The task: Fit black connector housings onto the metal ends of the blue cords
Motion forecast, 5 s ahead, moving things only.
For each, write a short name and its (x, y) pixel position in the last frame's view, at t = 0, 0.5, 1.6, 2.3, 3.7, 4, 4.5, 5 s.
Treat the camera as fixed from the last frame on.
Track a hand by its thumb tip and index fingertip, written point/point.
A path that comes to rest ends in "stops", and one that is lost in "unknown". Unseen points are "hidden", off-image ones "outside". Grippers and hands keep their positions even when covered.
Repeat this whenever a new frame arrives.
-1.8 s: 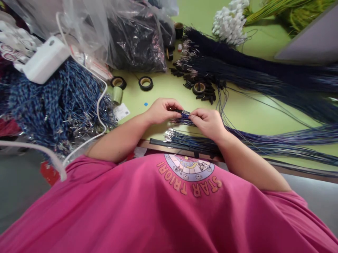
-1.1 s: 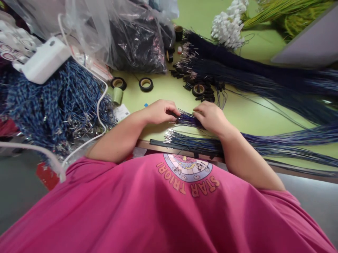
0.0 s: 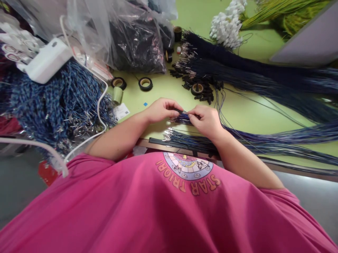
clear plastic bag of black connector housings: (135, 42) (135, 42) (135, 42) (139, 48) (143, 51) (141, 61) (142, 65) (138, 73)
blue cord with metal tip: (189, 113) (186, 116) (227, 93) hidden hidden hidden hidden hidden
left hand: (180, 116)/(182, 111) (181, 119)/(184, 115) (136, 84)/(131, 78) (155, 80)/(157, 81) outside (119, 7)/outside outside/(113, 27) outside/(98, 17)
right hand: (190, 114)/(186, 116) (187, 116)/(184, 118) (225, 95)/(227, 103) (178, 104)/(170, 97) (176, 83)/(176, 80) (175, 89)/(175, 86) (176, 86)/(172, 79) (176, 92)/(170, 90)

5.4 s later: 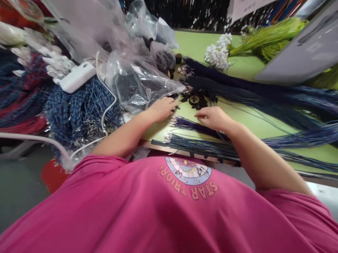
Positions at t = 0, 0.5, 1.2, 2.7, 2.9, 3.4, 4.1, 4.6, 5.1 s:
black connector housing: hidden hidden (180, 116) (186, 124) hidden hidden hidden hidden hidden
left hand: (173, 111)/(177, 107) (165, 113)/(169, 111) (186, 110)/(185, 113) (184, 125)/(187, 123) (180, 127)/(183, 125) (175, 126)/(179, 126) (178, 125)/(182, 122) (180, 123)/(182, 118) (180, 124)/(184, 122)
right hand: (199, 118)/(193, 117) (188, 132)/(189, 135) (188, 122)/(185, 124) (191, 125)/(188, 128) (190, 122)/(188, 123) (192, 123)/(190, 125) (191, 123)/(187, 120) (192, 121)/(190, 125) (190, 124)/(189, 128)

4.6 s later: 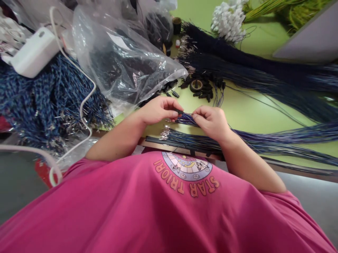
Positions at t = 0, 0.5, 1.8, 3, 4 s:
blue cord with metal tip: (191, 115) (191, 117) (229, 88) hidden hidden
black connector housing: (181, 112) (182, 116) (223, 84) hidden hidden
left hand: (178, 117)/(181, 112) (179, 118)/(184, 115) (155, 94)/(159, 87) (166, 102)/(170, 98) (177, 113)/(175, 107)
right hand: (193, 115)/(191, 119) (191, 118)/(189, 123) (224, 95)/(228, 100) (188, 116)/(186, 118) (194, 112)/(190, 114)

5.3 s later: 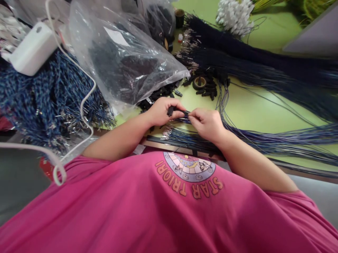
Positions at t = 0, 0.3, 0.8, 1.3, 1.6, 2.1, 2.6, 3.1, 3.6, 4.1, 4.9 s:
blue cord with metal tip: hidden hidden (192, 107) (191, 112) (189, 114) (190, 112) (231, 85) hidden hidden hidden hidden
black connector housing: hidden (179, 110) (181, 109) (183, 111) (186, 114) (186, 111) (226, 83) hidden hidden hidden hidden
black connector housing: hidden hidden hidden hidden hidden hidden hidden hidden (177, 105) (182, 107) (184, 111)
left hand: (185, 115)/(184, 112) (178, 111)/(179, 107) (180, 111)/(180, 107) (182, 112)/(182, 109) (184, 115)/(183, 111) (184, 112)/(183, 109) (172, 95)/(171, 90) (177, 94)/(173, 97) (178, 108)/(181, 100) (181, 109)/(182, 106) (182, 112)/(183, 109)
right hand: (191, 115)/(189, 119) (194, 116)/(191, 117) (196, 113)/(192, 111) (195, 112)/(191, 114) (192, 114)/(189, 118) (192, 113)/(190, 117) (225, 100)/(228, 105) (186, 126)/(186, 128) (190, 113)/(190, 115) (194, 110)/(195, 116) (190, 113)/(189, 120)

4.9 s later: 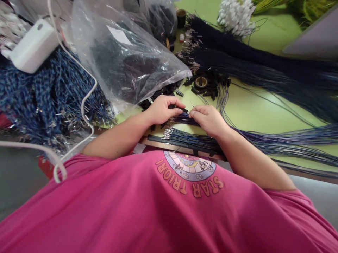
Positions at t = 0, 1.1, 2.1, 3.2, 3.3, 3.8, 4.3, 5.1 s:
blue cord with metal tip: (190, 113) (190, 114) (199, 98) hidden hidden hidden hidden hidden
left hand: (183, 112)/(184, 109) (183, 112)/(184, 109) (176, 114)/(179, 112) (181, 109)/(182, 105) (182, 109)/(183, 106) (184, 112)/(184, 109) (183, 113)/(183, 111) (182, 107)/(184, 103)
right hand: (191, 113)/(190, 120) (191, 114)/(190, 119) (199, 104)/(193, 105) (198, 109)/(196, 111) (198, 110)/(195, 113) (194, 113)/(191, 117) (193, 113)/(192, 117) (199, 106)/(197, 111)

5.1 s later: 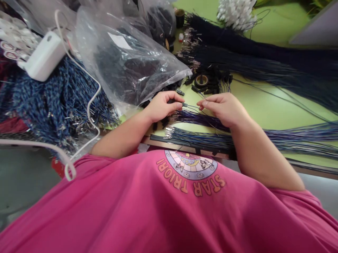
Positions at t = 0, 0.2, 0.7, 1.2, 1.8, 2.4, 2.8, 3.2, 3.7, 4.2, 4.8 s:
blue cord with metal tip: hidden hidden (205, 96) (189, 108) (190, 111) (191, 110) (189, 111) hidden hidden hidden hidden
left hand: (182, 106)/(184, 102) (181, 102)/(182, 97) (178, 107)/(180, 97) (183, 105)/(184, 105) (182, 106)/(178, 103) (184, 106)/(181, 103) (185, 108)/(182, 107) (179, 110)/(178, 107) (180, 109)/(178, 107) (182, 108)/(180, 105) (186, 108)/(181, 107)
right hand: (199, 105)/(198, 110) (202, 110)/(200, 110) (208, 96)/(204, 98) (192, 110)/(190, 113) (194, 112)/(190, 116) (193, 111)/(191, 116) (189, 111)/(188, 115) (195, 113)/(192, 116) (199, 111)/(195, 112) (197, 106)/(194, 109) (192, 111)/(190, 114)

